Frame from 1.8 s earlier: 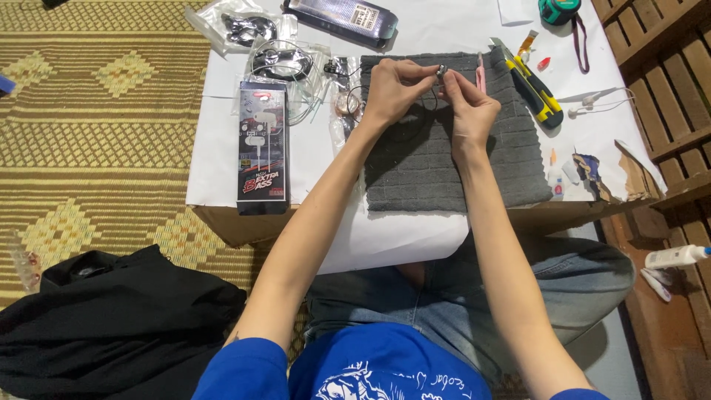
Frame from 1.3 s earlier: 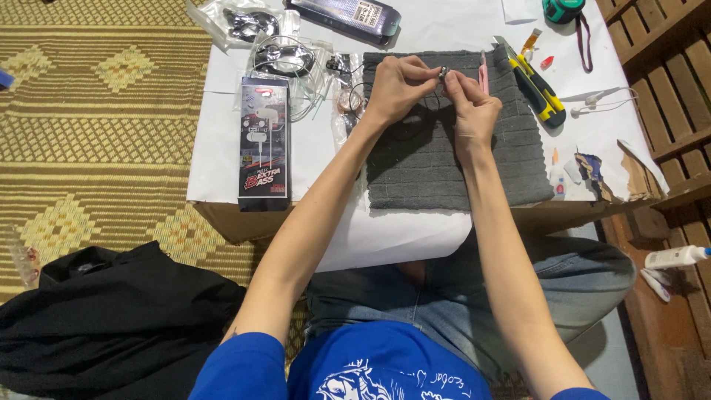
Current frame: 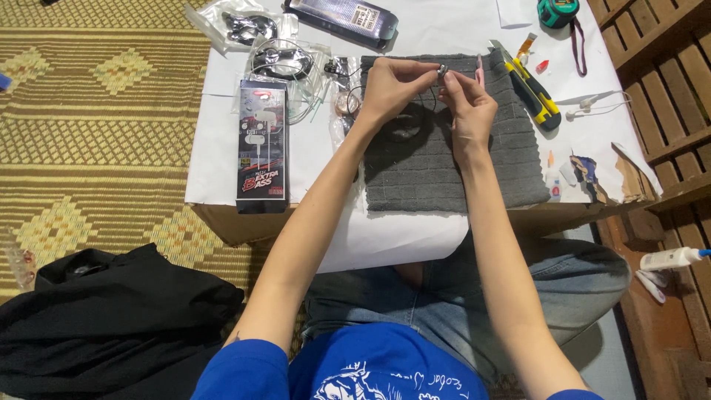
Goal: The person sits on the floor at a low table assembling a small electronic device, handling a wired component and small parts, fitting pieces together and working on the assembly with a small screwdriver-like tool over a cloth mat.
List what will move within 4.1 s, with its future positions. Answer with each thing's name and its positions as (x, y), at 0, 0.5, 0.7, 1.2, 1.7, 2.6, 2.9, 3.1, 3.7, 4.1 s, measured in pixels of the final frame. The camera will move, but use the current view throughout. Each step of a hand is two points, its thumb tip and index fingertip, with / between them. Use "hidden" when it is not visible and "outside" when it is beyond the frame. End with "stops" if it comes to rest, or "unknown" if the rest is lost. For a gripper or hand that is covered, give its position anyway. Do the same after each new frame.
black wired earphones: (442, 71) (442, 75) (441, 75) (440, 75) (440, 68) (429, 56) (428, 53) (428, 54) (435, 64) (439, 79)
small orange glue tube with white nozzle: (526, 46) (526, 46) (526, 46) (526, 46) (526, 46) (526, 46) (526, 46) (526, 46) (548, 9) (484, 65)
left hand: (436, 78)/(436, 64) (438, 81)/(440, 70) (439, 81)/(440, 71) (437, 80)/(439, 71) (434, 78)/(435, 61) (427, 69)/(423, 49) (427, 67)/(424, 48) (426, 67)/(425, 49) (433, 72)/(432, 58) (433, 83)/(432, 84)
right hand: (447, 79)/(445, 75) (446, 81)/(445, 76) (444, 83)/(446, 76) (442, 83)/(442, 77) (448, 77)/(448, 68) (438, 82)/(438, 78) (504, 44)/(495, 55) (534, 32)/(554, 30) (541, 12)/(546, 13) (474, 66)/(475, 57)

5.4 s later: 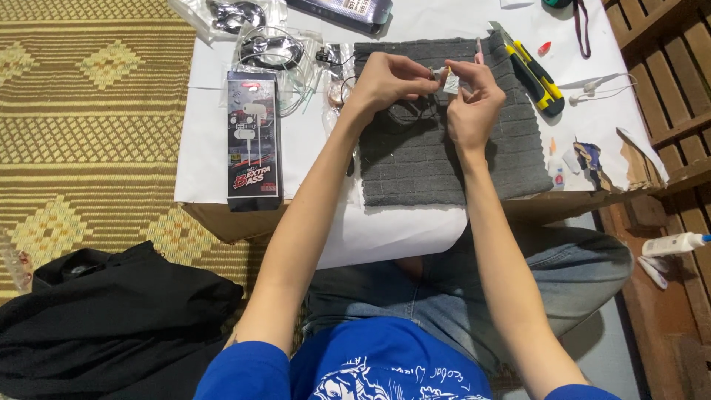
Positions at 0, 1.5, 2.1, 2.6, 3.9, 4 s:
small orange glue tube with white nozzle: (450, 78) (448, 66) (460, 68) (458, 77) (463, 85) (462, 86)
left hand: (437, 90)/(429, 77) (428, 66)/(426, 64) (426, 67)/(426, 65) (424, 68)/(422, 66) (425, 87)/(425, 88) (425, 86)/(425, 88)
right hand: (445, 79)/(447, 63) (440, 71)/(444, 62) (447, 71)/(445, 70) (443, 79)/(445, 70) (459, 87)/(458, 81) (460, 88)/(458, 80)

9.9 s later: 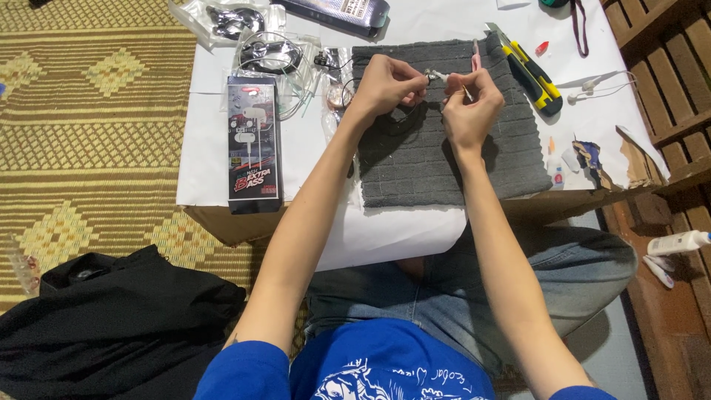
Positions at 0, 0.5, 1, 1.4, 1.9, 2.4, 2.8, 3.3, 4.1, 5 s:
right hand: (455, 91)/(453, 82) (456, 90)/(453, 83) (445, 74)/(448, 66) (447, 73)/(455, 78) (456, 81)/(457, 80) (455, 90)/(454, 81) (454, 92)/(454, 72) (453, 91)/(449, 83) stops

